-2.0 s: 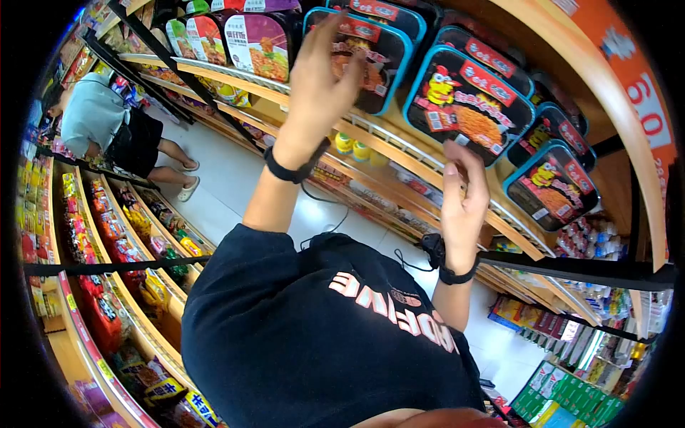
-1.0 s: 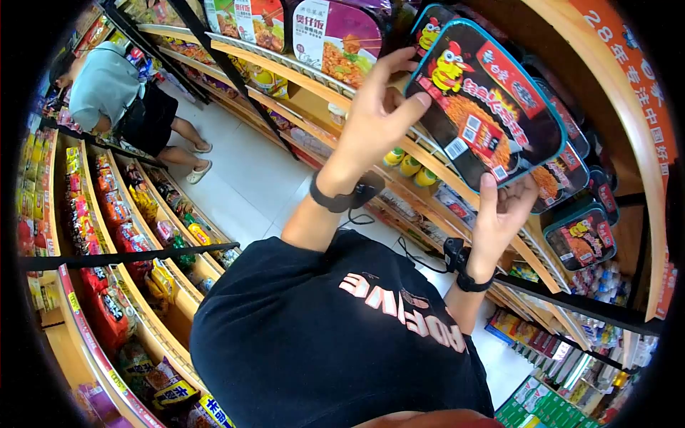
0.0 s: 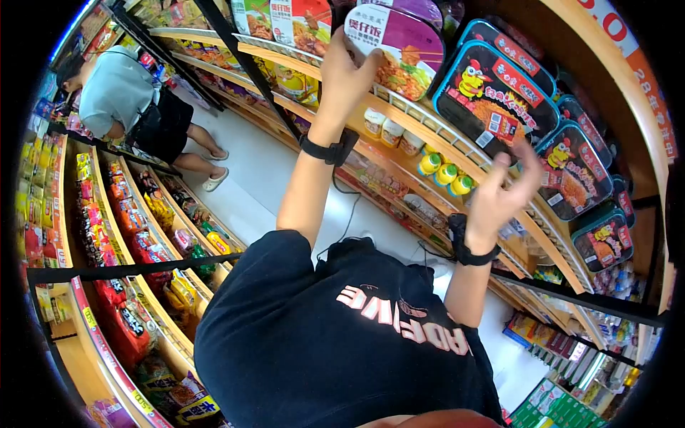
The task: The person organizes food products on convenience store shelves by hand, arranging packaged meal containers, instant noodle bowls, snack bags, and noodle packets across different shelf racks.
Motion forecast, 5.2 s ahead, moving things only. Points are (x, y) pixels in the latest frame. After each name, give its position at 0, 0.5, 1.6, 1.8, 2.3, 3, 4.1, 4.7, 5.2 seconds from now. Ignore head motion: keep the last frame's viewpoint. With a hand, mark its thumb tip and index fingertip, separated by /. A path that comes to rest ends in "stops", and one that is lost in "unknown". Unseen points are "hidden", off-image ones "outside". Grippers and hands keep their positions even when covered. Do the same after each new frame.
purple and white claypot rice box: (394, 51) (408, 59) (491, 161) (495, 159) (485, 169) (474, 167) (471, 164) (469, 170) (466, 171)
purple and white claypot rice box: hidden outside outside hidden hidden hidden outside (480, 0) outside
left hand: (374, 50)/(355, 30) (376, 63)/(349, 40) (414, 15)/outside (475, 0)/outside outside outside outside outside outside
right hand: (505, 156)/(519, 140) (431, 104)/(454, 100) (538, 195)/(520, 162) (537, 196)/(521, 164) (529, 212)/(519, 177) (526, 182)/(514, 155) (526, 184)/(514, 158) (525, 184)/(512, 147) (518, 188)/(511, 144)

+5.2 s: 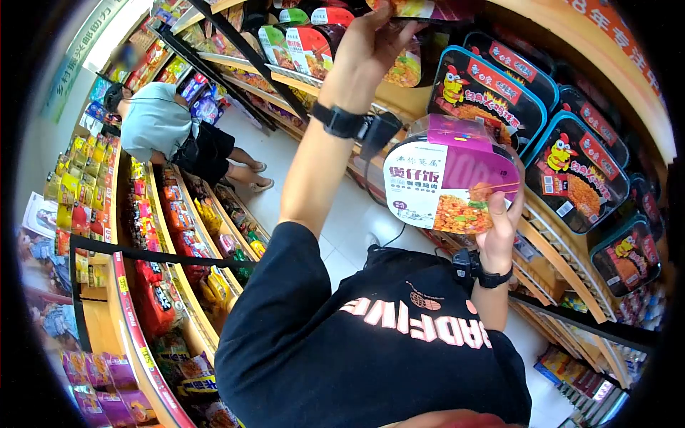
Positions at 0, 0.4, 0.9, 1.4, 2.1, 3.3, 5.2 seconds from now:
purple and white claypot rice box: (453, 180) (451, 182) (449, 181) (450, 182) (464, 186) (433, 127) hidden
purple and white claypot rice box: (423, 9) (434, 15) (455, 26) (386, 37) (377, 67) (384, 74) (405, 78)
left hand: (381, 6)/(391, 1) (386, 9)/(396, 7) outside (346, 54)/(354, 43) (390, 97)/(419, 104) (372, 106)/(374, 97) (368, 114)/(372, 103)
right hand: (498, 191)/(503, 149) (499, 192)/(502, 151) (498, 195)/(502, 148) (496, 195)/(502, 149) (521, 203)/(513, 168) (475, 148)/(470, 120) outside

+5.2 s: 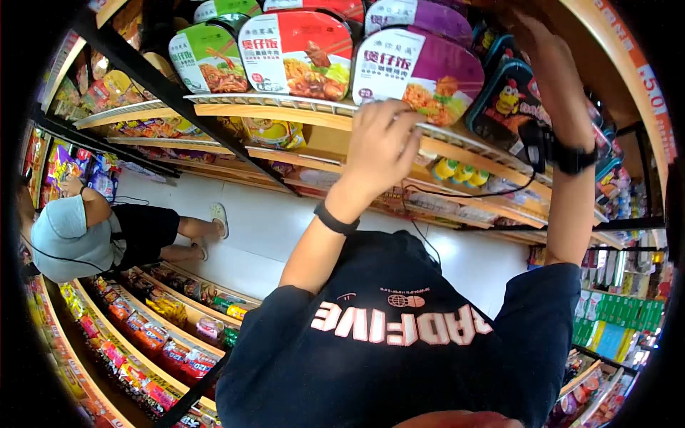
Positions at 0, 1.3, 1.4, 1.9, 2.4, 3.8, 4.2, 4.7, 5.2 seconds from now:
left hand: (414, 133)/(420, 119) (413, 150)/(375, 120) (412, 149)/(374, 119) (392, 160)/(369, 136) (390, 160)/(367, 143) (365, 119)/(361, 102) (364, 153)/(334, 141) (360, 202)/(343, 202) (433, 235)/(427, 229)
right hand: (520, 14)/outside (420, 144)/(433, 135) (420, 140)/(434, 133) (419, 163)/(444, 147) (402, 191)/(407, 167) (410, 191)/(416, 168) (415, 191)/(419, 167) (411, 203)/(421, 180) (454, 216)/(454, 199)

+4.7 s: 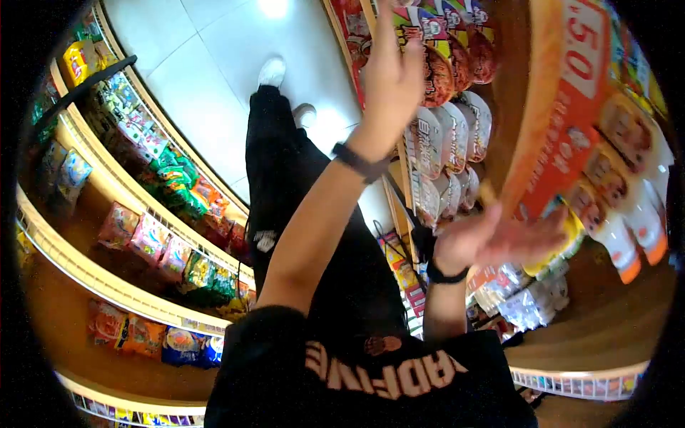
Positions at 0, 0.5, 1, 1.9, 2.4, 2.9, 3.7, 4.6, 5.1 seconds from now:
self-heating rice box with yellow sleeve: (428, 200) (428, 200) (427, 206) (428, 183) (429, 212) (425, 205) (423, 207) (392, 234) (386, 211)
left hand: (416, 40)/(388, 1) (388, 183)/(391, 166) (337, 265)/(337, 256) (411, 242)/(420, 237) (422, 196)/(443, 202) (429, 187)/(440, 186) (428, 186)/(435, 183) (395, 242)/(394, 243) (453, 197)/(476, 199)
right hand: (500, 203)/(568, 234) (433, 199)/(454, 185) (425, 198)/(441, 187) (427, 193)/(449, 191) (424, 207)/(444, 211) (429, 211)/(435, 214) (424, 216)/(435, 223) (383, 231)/(406, 215) (381, 218)/(401, 215)

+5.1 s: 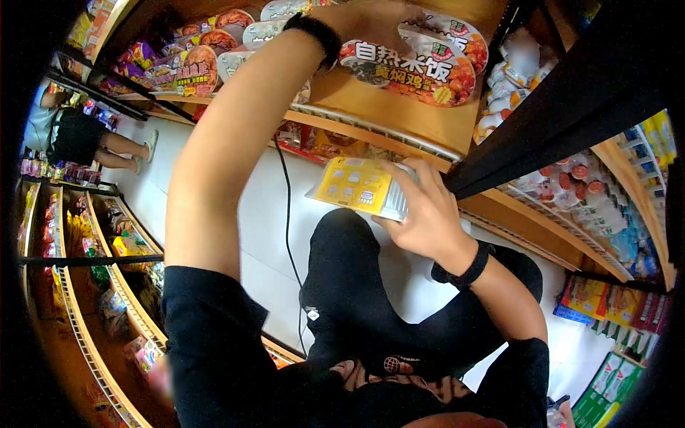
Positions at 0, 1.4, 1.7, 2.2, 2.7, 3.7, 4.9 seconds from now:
self-heating rice box with yellow sleeve: (362, 187) (354, 170) (358, 62) (440, 64) (434, 59) stops
self-heating rice box with yellow sleeve: (409, 68) (402, 104) stops
self-heating rice box with orange sleeve: (265, 34) (265, 34) (265, 34) (265, 34) (265, 34) (280, 39) (284, 22)
left hand: (399, 46)/(420, 9) (299, 185)/(359, 115) (301, 70)/outside (421, 45)/(453, 35) (272, 32)/(264, 20) (298, 52)/(291, 46) (276, 55)/(249, 62)
right hand: (385, 214)/(389, 163) (386, 204)/(389, 155) (395, 200)/(404, 184) (382, 157)/(378, 109) (387, 131)/(393, 81) (305, 35)/(312, 27) (304, 7)/outside

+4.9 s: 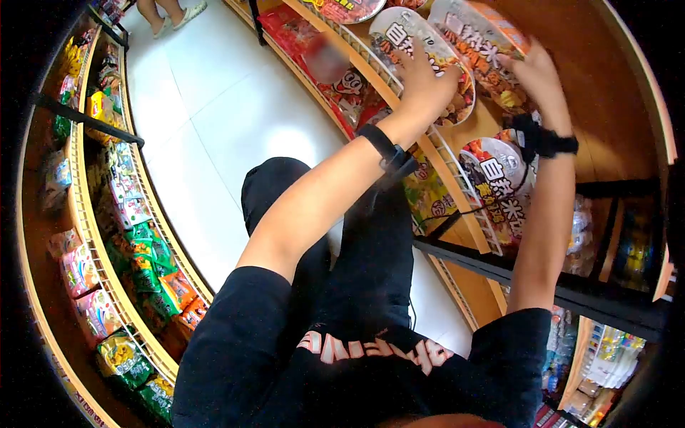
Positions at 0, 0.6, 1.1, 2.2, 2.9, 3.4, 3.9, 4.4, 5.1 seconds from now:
self-heating rice box with orange sleeve: (423, 62) (442, 51) (461, 41) stops
self-heating rice box with orange sleeve: (484, 51) (440, 54) (428, 75) (432, 79) (430, 77) (445, 73) (455, 65) (464, 59) (464, 59)
self-heating rice box with orange sleeve: hidden hidden hidden (476, 38) (484, 41) (533, 41) (455, 48) (436, 78) (427, 71)
left hand: (456, 69)/(414, 38) (370, 22)/(369, 8) (429, 69)/(398, 43) (441, 92)/(403, 67) (454, 91)/(437, 70) (467, 90)/(461, 71) (389, 32)/(395, 26) (421, 52)/(398, 31) (332, 7)/(315, 8)
right hand: (502, 54)/(511, 34) (462, 63)/(484, 27) (463, 63)/(469, 49) (478, 42)/(476, 51) (492, 38)/(487, 45) (561, 23)/(558, 15) (477, 46)/(500, 27) (446, 67)/(458, 53) outside

